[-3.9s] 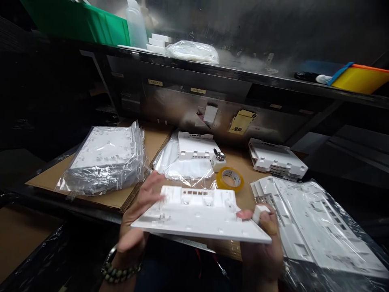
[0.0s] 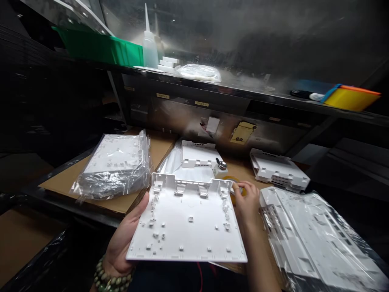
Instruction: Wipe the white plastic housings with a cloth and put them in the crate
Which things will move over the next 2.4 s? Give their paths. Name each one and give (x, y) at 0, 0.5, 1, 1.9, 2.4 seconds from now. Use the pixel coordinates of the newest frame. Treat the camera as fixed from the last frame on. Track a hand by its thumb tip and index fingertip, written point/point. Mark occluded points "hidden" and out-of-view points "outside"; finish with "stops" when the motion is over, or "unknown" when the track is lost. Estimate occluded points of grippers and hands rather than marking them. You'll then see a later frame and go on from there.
white plastic housing: (188, 221) (203, 233) (266, 230) (230, 247) (178, 237)
clear plastic bag: hidden hidden (195, 204) (202, 195) (203, 195)
left hand: (150, 194)/(181, 193) (174, 198)/(193, 198) (201, 227)/(205, 219) (202, 203)/(197, 193) (199, 200)/(198, 200)
right hand: (234, 184)/(235, 187) (243, 217)/(227, 209) (302, 246)/(295, 234) (278, 246)/(254, 232) (215, 212)/(202, 211)

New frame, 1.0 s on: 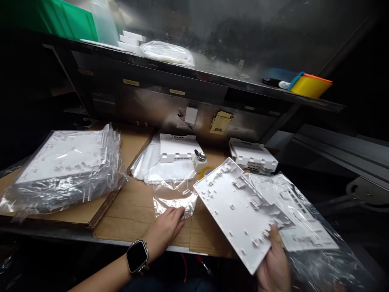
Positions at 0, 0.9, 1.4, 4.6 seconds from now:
white plastic housing: (242, 213) (209, 235) (154, 237) hidden
clear plastic bag: (175, 199) (181, 189) (183, 188) hidden
left hand: (182, 221)/(186, 212) (180, 198)/(175, 187) (178, 194)/(178, 194) unknown
right hand: (270, 223)/(265, 212) (251, 226)/(232, 216) (192, 205)/(180, 206) unknown

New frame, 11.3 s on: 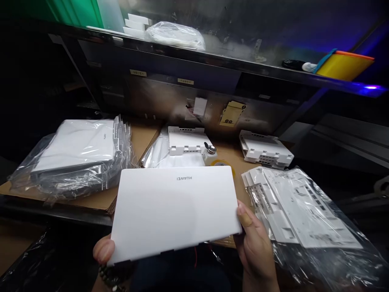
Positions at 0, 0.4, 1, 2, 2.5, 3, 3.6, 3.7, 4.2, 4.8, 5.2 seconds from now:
white plastic housing: (175, 211) (176, 213) (180, 216) (162, 197) (152, 187) (163, 193) (165, 193) (166, 193) (164, 194) (165, 195) (181, 183)
small white cloth: hidden hidden hidden (217, 168) (212, 149) (181, 186) (182, 189) (167, 200) (192, 179) (213, 171) (219, 185)
right hand: (239, 205)/(228, 193) (238, 207)/(228, 194) (240, 213)/(230, 201) (214, 165)/(217, 163) (211, 147)/(213, 147) (183, 189)/(181, 182) (182, 194)/(177, 193) (179, 197)/(173, 195) (189, 187)/(184, 187) (221, 172)/(216, 173) (218, 190)/(213, 186)

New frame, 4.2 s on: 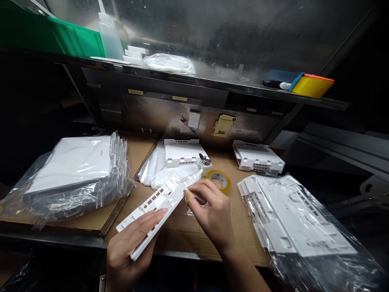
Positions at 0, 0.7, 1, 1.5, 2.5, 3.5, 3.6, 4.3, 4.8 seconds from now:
white plastic housing: (160, 208) (161, 210) (177, 197) (169, 200) (150, 206) (165, 228) (166, 226) (182, 216) (167, 230)
small white cloth: (187, 192) (206, 184) (212, 197) (144, 250) (216, 204) (218, 179) (213, 180) (195, 165) (213, 182)
left hand: (154, 227)/(164, 217) (149, 226)/(155, 216) (122, 204)/(139, 179) (149, 183)/(169, 172) (115, 190)/(145, 190) (129, 213)/(141, 193) (131, 212)/(146, 192) (166, 203)/(156, 189) (136, 223)/(146, 212)
right hand: (184, 201)/(179, 201) (213, 185)/(209, 185) (212, 202)/(208, 198) (160, 250)/(153, 245) (217, 211)/(212, 205) (221, 182)/(216, 178) (220, 183)/(217, 179) (200, 169)/(197, 164) (215, 186)/(210, 189)

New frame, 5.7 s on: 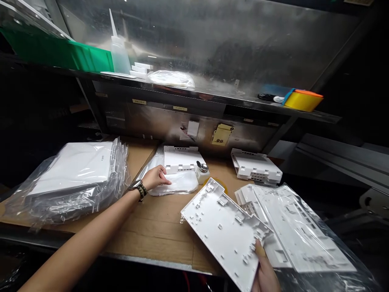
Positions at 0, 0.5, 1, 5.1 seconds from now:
white plastic housing: (225, 231) (224, 227) (155, 255) hidden
clear plastic bag: (176, 183) (178, 183) (187, 202) hidden
left hand: (170, 176)/(169, 175) (174, 184)/(172, 180) (186, 212)/(179, 207) unknown
right hand: (255, 238)/(242, 232) (257, 236)/(243, 227) (197, 222)/(186, 220) (363, 269)/(364, 240)

